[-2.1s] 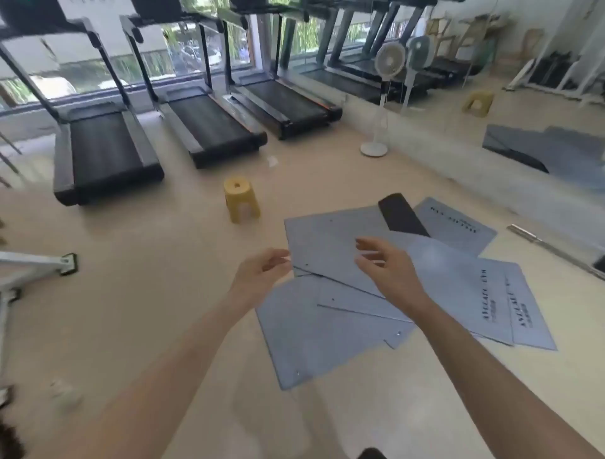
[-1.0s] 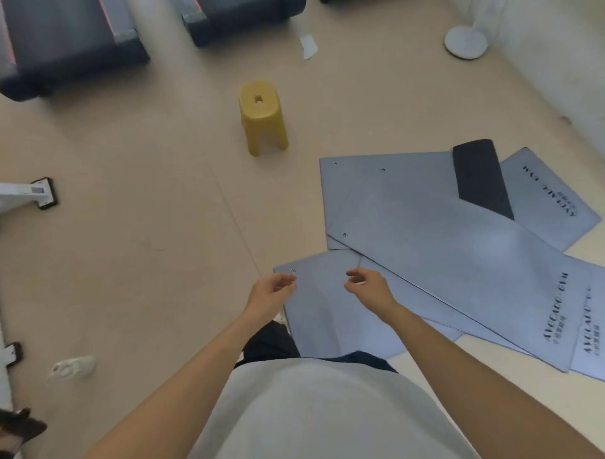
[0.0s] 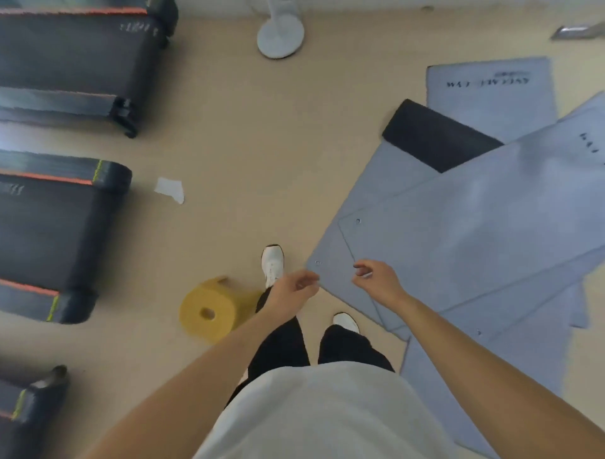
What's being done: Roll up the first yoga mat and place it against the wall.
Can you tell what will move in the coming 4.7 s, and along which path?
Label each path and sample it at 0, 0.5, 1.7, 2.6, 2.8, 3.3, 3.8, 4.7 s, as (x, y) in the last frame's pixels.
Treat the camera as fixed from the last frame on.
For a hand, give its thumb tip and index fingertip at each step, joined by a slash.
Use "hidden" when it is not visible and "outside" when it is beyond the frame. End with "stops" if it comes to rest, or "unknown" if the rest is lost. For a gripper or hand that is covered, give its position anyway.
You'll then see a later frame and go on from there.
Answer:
grey-blue yoga mat with black underside: (492, 220) (492, 220) (418, 244) (377, 255) (378, 254) (380, 255) (383, 254) (376, 254)
left hand: (315, 288)/(319, 281) (354, 247)/(354, 246) (362, 252)/(362, 248) (326, 255)/(324, 252) (336, 250)/(335, 248) (335, 253)/(342, 250) (328, 262)/(343, 253) (334, 256)/(344, 250)
right hand: (354, 281)/(353, 270) (378, 264)/(389, 263) (375, 277)/(376, 279) (332, 283)/(337, 283) (336, 283)/(336, 280) (336, 281)/(350, 278) (332, 283)/(353, 279) (340, 275)/(347, 276)

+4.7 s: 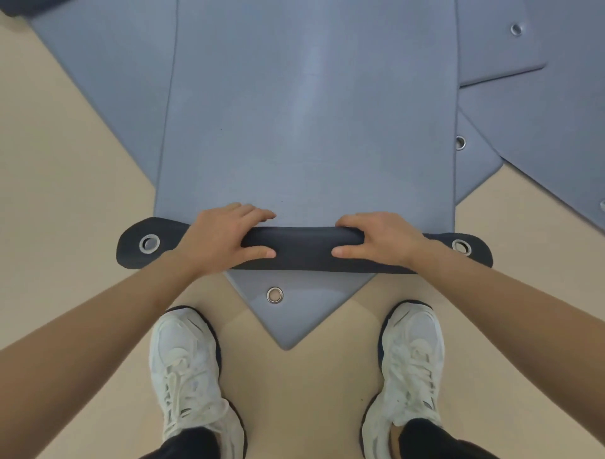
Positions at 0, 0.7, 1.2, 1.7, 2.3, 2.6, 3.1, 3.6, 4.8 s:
grey-blue yoga mat with black underside: (310, 128) (307, 115) (312, 101) (317, 88) (319, 153) (317, 174) (318, 154) (319, 130) (319, 92)
left hand: (275, 248)/(268, 217) (291, 229)/(298, 187) (286, 237)/(293, 181) (290, 181)/(299, 140) (297, 248)/(305, 211) (295, 268)/(305, 223) (296, 272)/(309, 216) (301, 214)/(313, 172) (276, 175)/(294, 96)
right hand: (333, 249)/(337, 232) (331, 256)/(338, 205) (336, 211)/(335, 173) (337, 197)/(344, 147) (356, 257)/(346, 213) (353, 267)/(339, 230) (354, 208)/(357, 178) (352, 248)/(351, 194) (366, 185)/(358, 108)

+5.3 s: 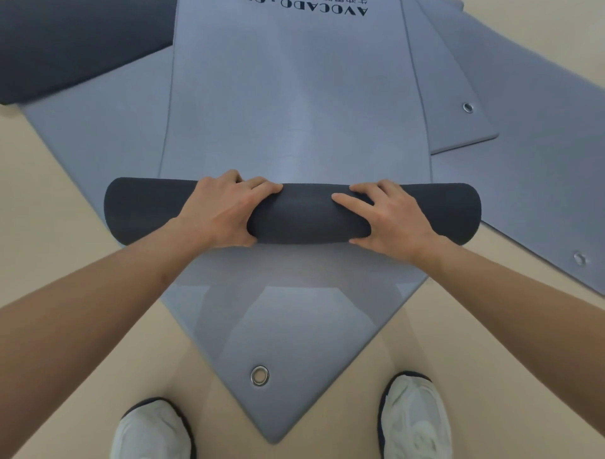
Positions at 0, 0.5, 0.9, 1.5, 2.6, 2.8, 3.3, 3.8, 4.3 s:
grey-blue yoga mat with black underside: (298, 185) (304, 282) (303, 286) (309, 261) (307, 197) (306, 193) (305, 201) (310, 318) (313, 299)
left hand: (256, 236)/(277, 184) (253, 344)/(284, 276) (281, 362)/(289, 304) (294, 307)/(294, 252) (279, 258)/(281, 186) (278, 250)/(283, 173) (269, 246)/(281, 183) (267, 375)/(286, 304) (298, 364)/(305, 309)
right hand: (356, 242)/(343, 193) (367, 340)/(340, 283) (366, 313)/(342, 272) (342, 298)/(348, 249) (340, 219)/(349, 184) (342, 247)/(345, 185) (351, 248)/(344, 184) (371, 371)/(342, 296) (371, 318)/(346, 270)

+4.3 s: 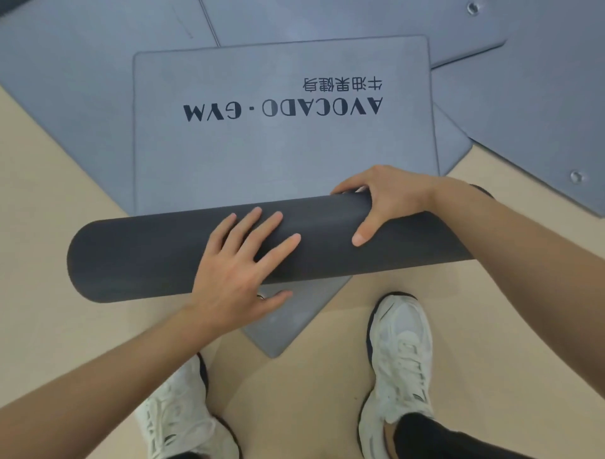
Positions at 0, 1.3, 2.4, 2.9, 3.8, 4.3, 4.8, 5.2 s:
grey-blue yoga mat with black underside: (298, 227) (289, 146) (285, 204) (282, 201) (286, 160) (310, 98) hidden hidden
left hand: (287, 286)/(291, 236) (273, 208)/(273, 133) (256, 242)/(272, 172) (298, 268)/(296, 192) (297, 186)/(300, 128) (378, 83)/outside unknown
right hand: (355, 241)/(332, 197) (325, 136)/(330, 82) (336, 235)/(318, 171) (327, 210)/(308, 152) (426, 151)/(465, 113) (407, 30)/outside unknown

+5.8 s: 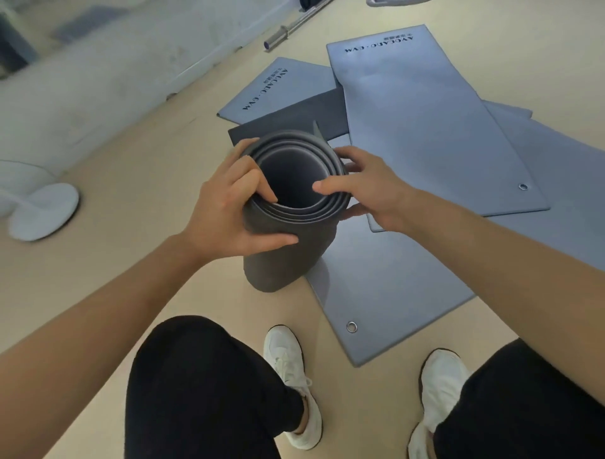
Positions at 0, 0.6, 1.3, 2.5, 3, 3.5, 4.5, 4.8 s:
grey-blue yoga mat with black underside: (291, 213) (293, 227) (318, 294) (153, 159) (131, 140) (102, 162) (81, 167) (74, 163)
left hand: (295, 226)/(268, 198) (246, 136)/(243, 102) outside outside outside outside outside outside
right hand: (309, 187)/(323, 154) (300, 139)/(292, 110) outside outside outside outside outside outside

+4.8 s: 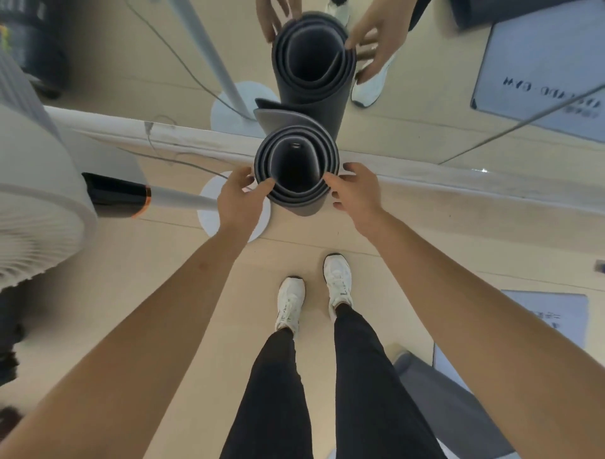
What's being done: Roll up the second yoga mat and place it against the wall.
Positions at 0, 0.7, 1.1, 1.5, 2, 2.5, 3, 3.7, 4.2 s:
grey-blue yoga mat with black underside: (297, 166) (294, 152) (294, 152) (294, 152) hidden hidden hidden hidden hidden
left hand: (272, 177)/(261, 171) (373, 455)/(377, 452) outside outside outside outside outside outside outside
right hand: (324, 174)/(342, 168) outside outside outside outside outside outside outside outside

